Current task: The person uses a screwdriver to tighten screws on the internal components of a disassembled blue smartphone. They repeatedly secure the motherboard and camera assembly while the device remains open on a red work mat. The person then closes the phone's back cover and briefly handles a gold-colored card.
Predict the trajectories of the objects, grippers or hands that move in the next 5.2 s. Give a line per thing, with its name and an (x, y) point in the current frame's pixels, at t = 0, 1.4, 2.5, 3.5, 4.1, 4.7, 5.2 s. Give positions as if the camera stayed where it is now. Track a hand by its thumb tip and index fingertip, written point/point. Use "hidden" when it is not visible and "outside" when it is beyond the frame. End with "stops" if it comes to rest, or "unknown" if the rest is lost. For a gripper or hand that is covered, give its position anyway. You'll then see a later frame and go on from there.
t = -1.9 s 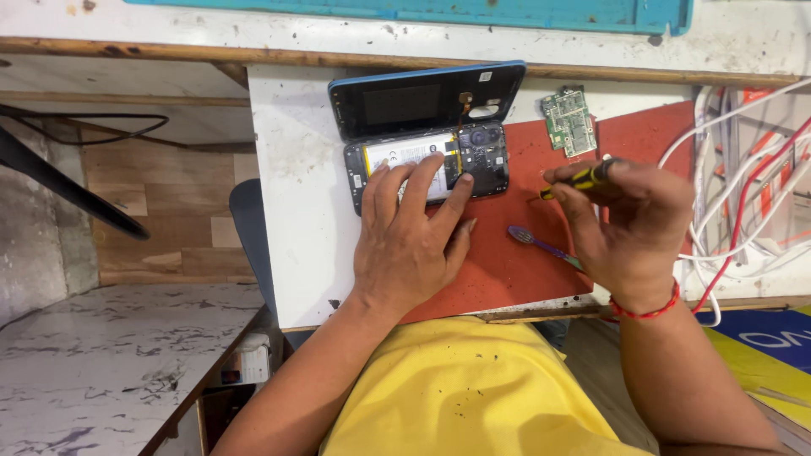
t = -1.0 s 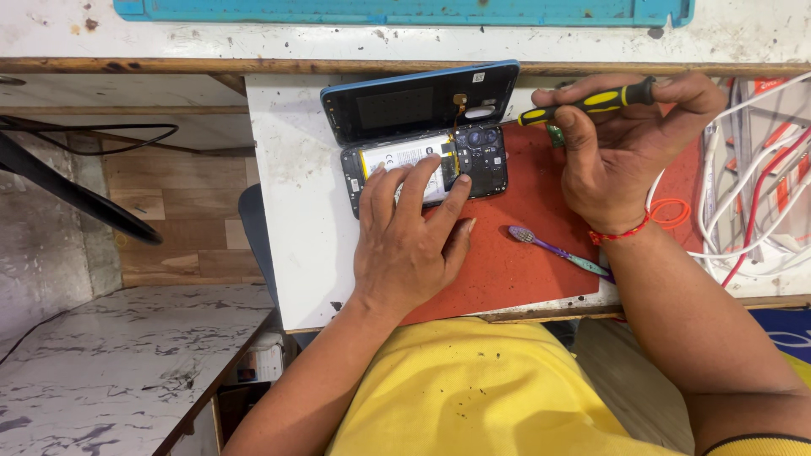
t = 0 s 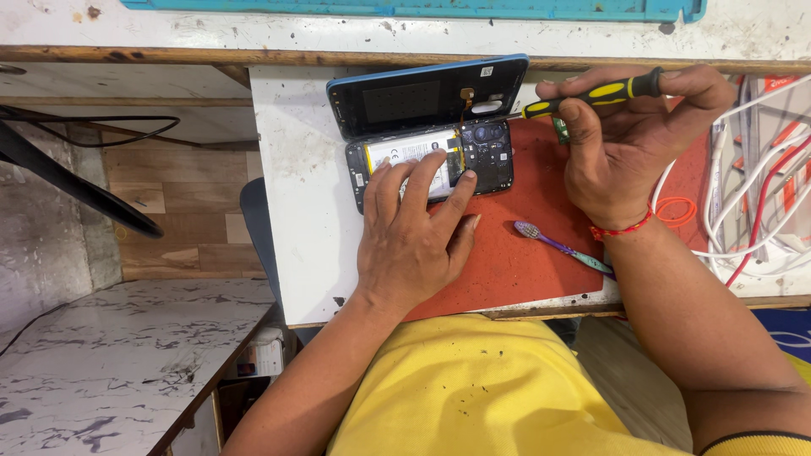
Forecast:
yellow and black screwdriver: (588, 98) (520, 95) hidden hidden hidden hidden hidden
right hand: (565, 97)/(647, 89) (502, 109)/(519, 72) (512, 93)/(531, 36) outside (684, 29)/(674, 34) (520, 146)/(525, 137) (515, 146)/(517, 142)

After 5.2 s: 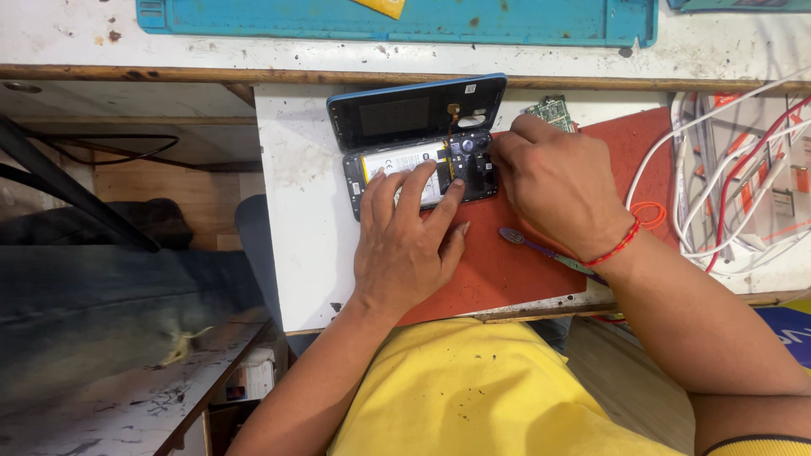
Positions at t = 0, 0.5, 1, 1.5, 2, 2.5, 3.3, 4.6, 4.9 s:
yellow and black screwdriver: hidden hidden hidden hidden (604, 153) (561, 153) (570, 138) (551, 152) (520, 150)
left hand: (462, 229)/(459, 188) (464, 230)/(459, 188) (460, 230)/(457, 188) (457, 225)/(452, 188) (470, 204)/(462, 184) (470, 195)/(466, 188) (483, 199)/(478, 189) (483, 201)/(477, 189) (481, 208)/(478, 187)
right hand: (497, 157)/(499, 153) (501, 160)/(501, 150) (498, 162)/(496, 152) (495, 166)/(488, 157) (561, 136)/(587, 128) (543, 163)/(597, 119) (553, 139)/(622, 128) (526, 155)/(590, 150) (495, 160)/(549, 146)

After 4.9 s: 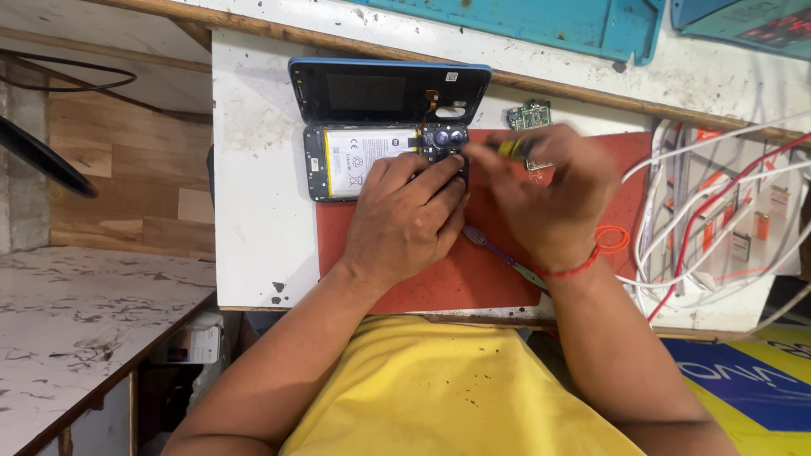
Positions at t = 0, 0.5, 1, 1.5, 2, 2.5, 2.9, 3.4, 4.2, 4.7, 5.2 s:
yellow and black screwdriver: (509, 148) (507, 120) (501, 150) (497, 132) (496, 151) (526, 119) hidden hidden hidden hidden hidden
left hand: (459, 204)/(460, 182) (453, 221)/(455, 183) (451, 220)/(455, 179) (448, 221)/(452, 184) (448, 221)/(452, 185) (450, 221)/(454, 183) (452, 223)/(452, 185) (458, 225)/(455, 187) (456, 225)/(454, 189) (459, 221)/(453, 192) (456, 216)/(448, 204)
right hand: (482, 154)/(541, 148) (494, 138)/(526, 105) (499, 172)/(505, 123) (494, 145)/(514, 104) (486, 158)/(507, 106) (542, 130)/(549, 79) (749, 20)/(733, 26) (637, 15)/(637, 6) (659, 42)/(658, 35) (646, 43)/(642, 50) (479, 162)/(488, 155)

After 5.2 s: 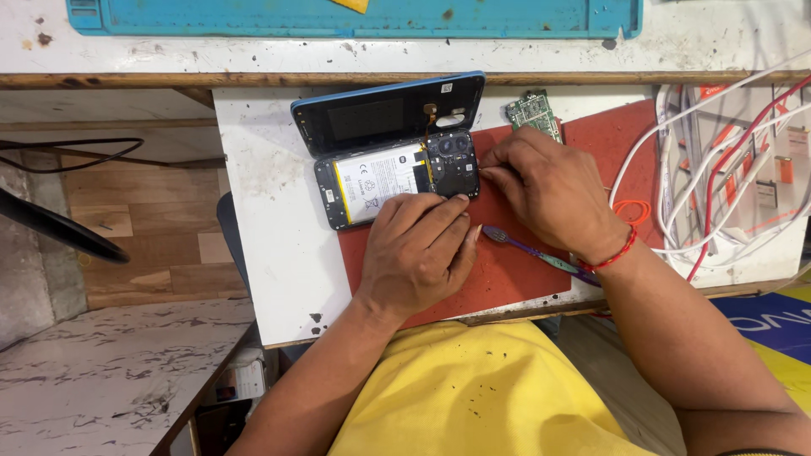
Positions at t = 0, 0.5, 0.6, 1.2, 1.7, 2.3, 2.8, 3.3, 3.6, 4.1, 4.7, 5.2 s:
yellow and black screwdriver: hidden hidden hidden (534, 153) (570, 167) (555, 175) (550, 173) (533, 169) (528, 149) (519, 156) (537, 139) (594, 102)
left hand: (475, 229)/(466, 219) (475, 230)/(464, 222) (476, 230)/(465, 223) (475, 229)/(467, 219) (477, 231)/(472, 203) stops
right hand: (487, 172)/(494, 164) (480, 172)/(485, 164) (481, 172)/(484, 163) (531, 157)/(526, 141) (543, 181)/(605, 149) (517, 177)/(594, 173) (513, 177)/(586, 173) (501, 177)/(567, 159) (503, 157)/(557, 131) (510, 168)/(527, 144) (514, 172)/(534, 145) (583, 114)/(620, 70)

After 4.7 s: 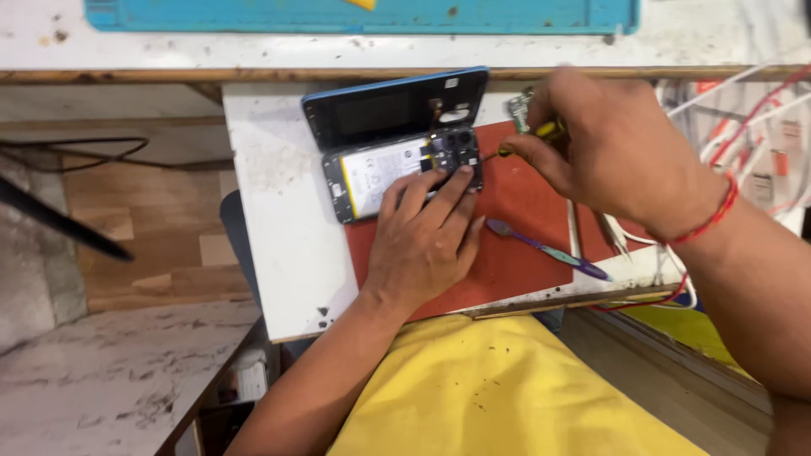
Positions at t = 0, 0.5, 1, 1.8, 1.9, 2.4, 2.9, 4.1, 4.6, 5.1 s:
yellow and black screwdriver: (535, 134) (588, 98) hidden hidden hidden hidden hidden (548, 107) (540, 107) (526, 107)
right hand: (514, 167)/(533, 141) (578, 109)/(611, 67) (611, 23)/(611, 17) (474, 138)/(478, 131) (471, 137)/(475, 130) (469, 136)/(469, 127) (474, 140)/(466, 128) (526, 115)/(599, 91) (515, 102)/(587, 82) (504, 126)/(557, 102)

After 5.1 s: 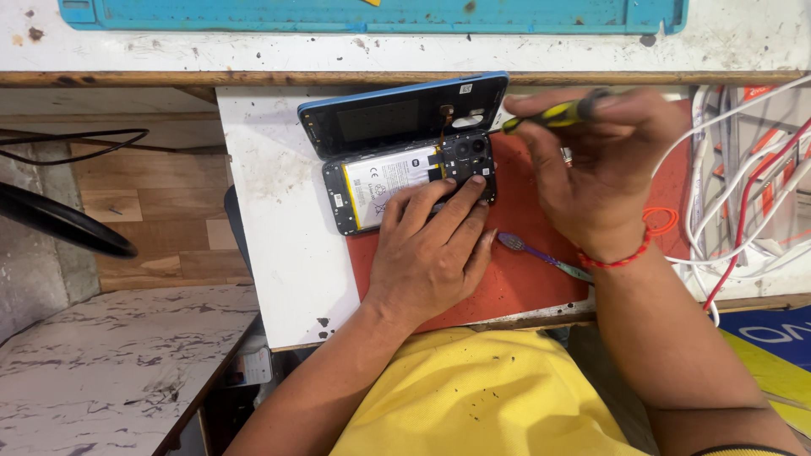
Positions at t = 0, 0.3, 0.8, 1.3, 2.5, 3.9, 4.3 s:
yellow and black screwdriver: (553, 117) (547, 110) (523, 125) (518, 139) (508, 130) outside hidden
left hand: (487, 231)/(481, 204) (484, 235)/(480, 208) (485, 237)/(481, 210) (482, 239)/(480, 211) (483, 235)/(477, 209) (510, 249)/(477, 234) (484, 286)/(469, 242)
right hand: (525, 135)/(591, 117) (512, 127)/(608, 91) (505, 129)/(538, 101) (521, 136)/(530, 106) (518, 135)/(525, 91) outside (662, 24)/(666, 12)

